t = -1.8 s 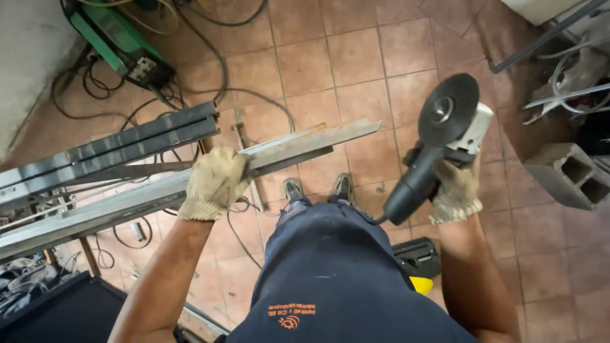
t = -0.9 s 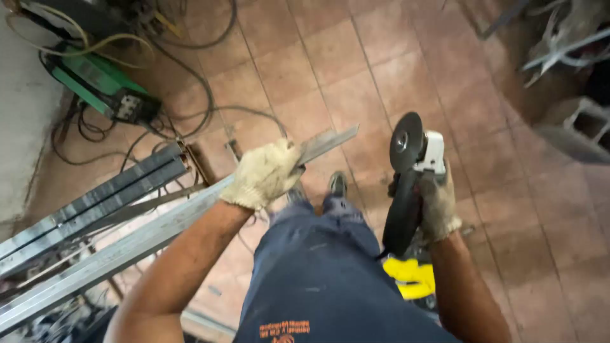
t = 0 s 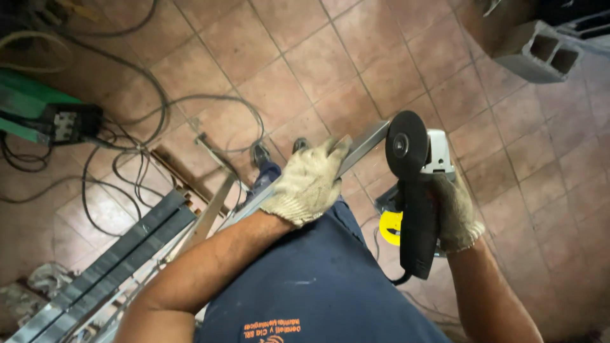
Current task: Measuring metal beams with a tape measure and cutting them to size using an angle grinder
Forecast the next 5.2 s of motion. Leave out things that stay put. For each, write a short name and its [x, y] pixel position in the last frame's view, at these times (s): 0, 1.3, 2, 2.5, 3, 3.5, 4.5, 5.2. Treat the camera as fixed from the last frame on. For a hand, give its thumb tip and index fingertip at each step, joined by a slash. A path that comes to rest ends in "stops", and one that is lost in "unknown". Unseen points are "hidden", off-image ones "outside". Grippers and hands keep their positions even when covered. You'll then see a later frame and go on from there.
angle grinder: [419, 191] [434, 194] [426, 197] [422, 198] [469, 180] [475, 190] [426, 175] [434, 168]
long rectangular steel tube: [234, 221] [220, 227] [220, 228] [225, 241] [245, 270] [237, 268] [264, 244] [269, 240]
left hand: [339, 185]/[346, 149] [329, 172]/[338, 150] [328, 171]/[341, 146] [337, 182]/[338, 173] [363, 194]/[351, 177] [346, 201]/[335, 180] [353, 193]/[353, 153] [357, 191]/[356, 151]
right hand: [407, 174]/[411, 150] [411, 178]/[416, 167] [410, 177]/[420, 164] [410, 177]/[416, 176] [473, 169]/[466, 145] [468, 191]/[474, 150] [430, 206]/[440, 154] [434, 197]/[443, 149]

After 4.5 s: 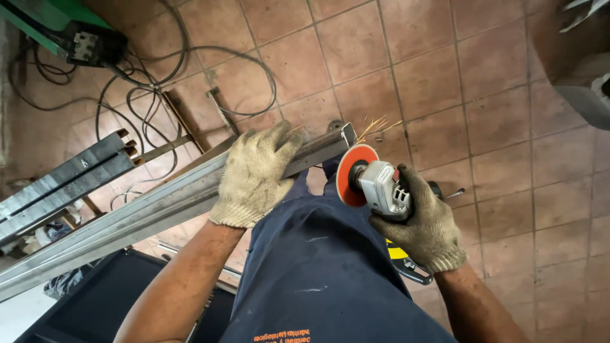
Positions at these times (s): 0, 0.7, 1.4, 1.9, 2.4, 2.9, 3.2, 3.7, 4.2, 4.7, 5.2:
angle grinder: [379, 187] [388, 182] [393, 177] [391, 173] [391, 168] [388, 189] [383, 182] [399, 178] [391, 171] [393, 170] [397, 159]
right hand: [369, 221]/[404, 168] [375, 213]/[409, 163] [380, 213]/[414, 158] [380, 207]/[412, 155] [381, 205]/[415, 146] [376, 222]/[410, 165] [372, 216]/[404, 160] [387, 211]/[420, 153] [380, 207]/[411, 151] [382, 206]/[412, 150] [386, 190]/[418, 137]

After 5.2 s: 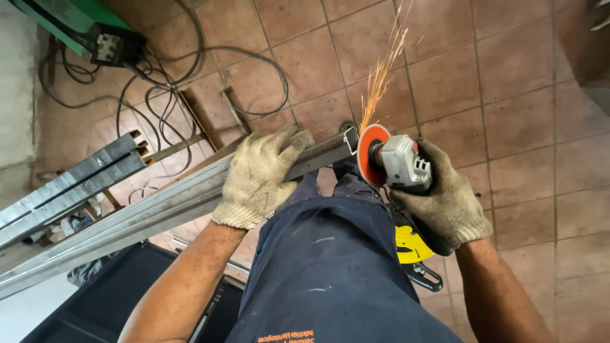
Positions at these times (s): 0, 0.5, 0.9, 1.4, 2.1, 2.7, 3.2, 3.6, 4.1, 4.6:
angle grinder: [399, 164] [387, 192] [387, 186] [398, 177] [399, 177] [404, 161] [393, 162] [390, 152] [394, 164] [384, 179]
right hand: [388, 196]/[422, 142] [377, 226]/[408, 169] [373, 220]/[406, 163] [387, 210]/[420, 157] [390, 210]/[414, 152] [403, 191]/[413, 132] [410, 185]/[398, 138] [409, 179]/[395, 132] [413, 189]/[399, 142] [398, 209]/[392, 158]

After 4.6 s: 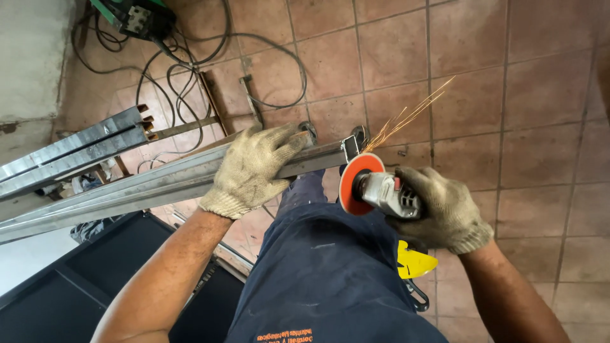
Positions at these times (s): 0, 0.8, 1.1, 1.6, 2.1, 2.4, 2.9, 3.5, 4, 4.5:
angle grinder: [383, 191] [387, 177] [397, 168] [396, 165] [401, 168] [393, 195] [399, 186] [426, 194] [234, 268] outside
long rectangular steel tube: [167, 184] [165, 189] [163, 189] [166, 190] [165, 191] [165, 188] [165, 189] [147, 201] [173, 114] [173, 114]
left hand: [295, 182]/[305, 142] [292, 176]/[310, 137] [291, 177]/[309, 138] [293, 178]/[311, 138] [294, 179]/[311, 138] [293, 180]/[308, 142] [295, 181]/[302, 150] [302, 174]/[297, 135] [243, 310]/[242, 242] outside
right hand: [392, 225]/[394, 172] [402, 214]/[399, 155] [411, 205]/[412, 146] [408, 199]/[413, 137] [409, 202]/[409, 145] [399, 232]/[413, 170] [393, 219]/[413, 156] [414, 208]/[450, 141] [220, 301]/[225, 226] outside

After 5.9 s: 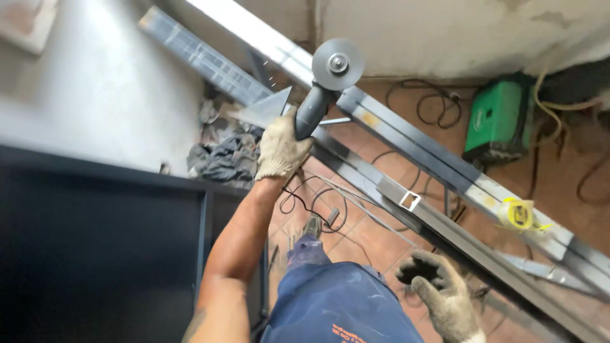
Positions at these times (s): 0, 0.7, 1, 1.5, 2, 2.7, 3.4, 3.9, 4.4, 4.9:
long rectangular steel tube: [529, 284] [529, 284] [529, 284] [529, 284] [546, 294] outside outside outside outside outside
long rectangular steel tube: [505, 281] [505, 281] [505, 281] [505, 281] [569, 328] outside outside outside outside outside
left hand: [312, 138]/[298, 108] [414, 225]/[427, 203] outside outside outside outside outside outside outside outside
right hand: [416, 274]/[417, 253] [419, 319]/[434, 299] outside outside outside outside outside outside outside outside

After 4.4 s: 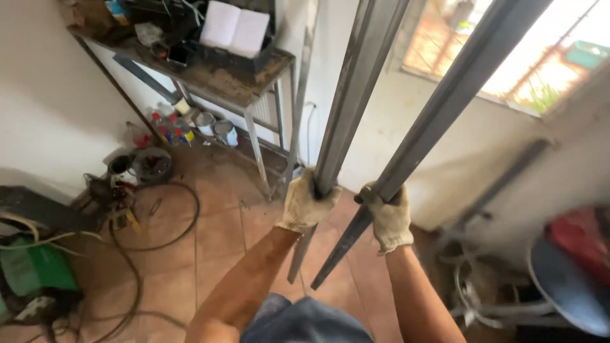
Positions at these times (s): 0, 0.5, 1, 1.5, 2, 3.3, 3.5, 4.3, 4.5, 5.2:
long rectangular steel tube: [335, 143] [335, 85] [341, 56] [344, 47] [351, 37] [251, 26] stops
long rectangular steel tube: [410, 157] [348, 90] [353, 54] [357, 25] [356, 37] [250, 23] stops
left hand: [336, 187]/[322, 178] [325, 115]/[318, 109] [338, 92]/[325, 87] [340, 87]/[328, 83] [340, 86]/[329, 73] [225, 88]/[228, 86] [224, 83]/[228, 80] [230, 94]/[234, 91] [235, 96]/[236, 94] [287, 84]/[286, 90]
right hand: [359, 190]/[372, 182] [342, 103]/[341, 100] [341, 79]/[336, 80] [340, 64]/[339, 56] [343, 71]/[351, 62] [221, 85]/[228, 86] [223, 87]/[230, 88] [225, 90]/[232, 93] [205, 65]/[210, 64] [291, 122]/[295, 122]

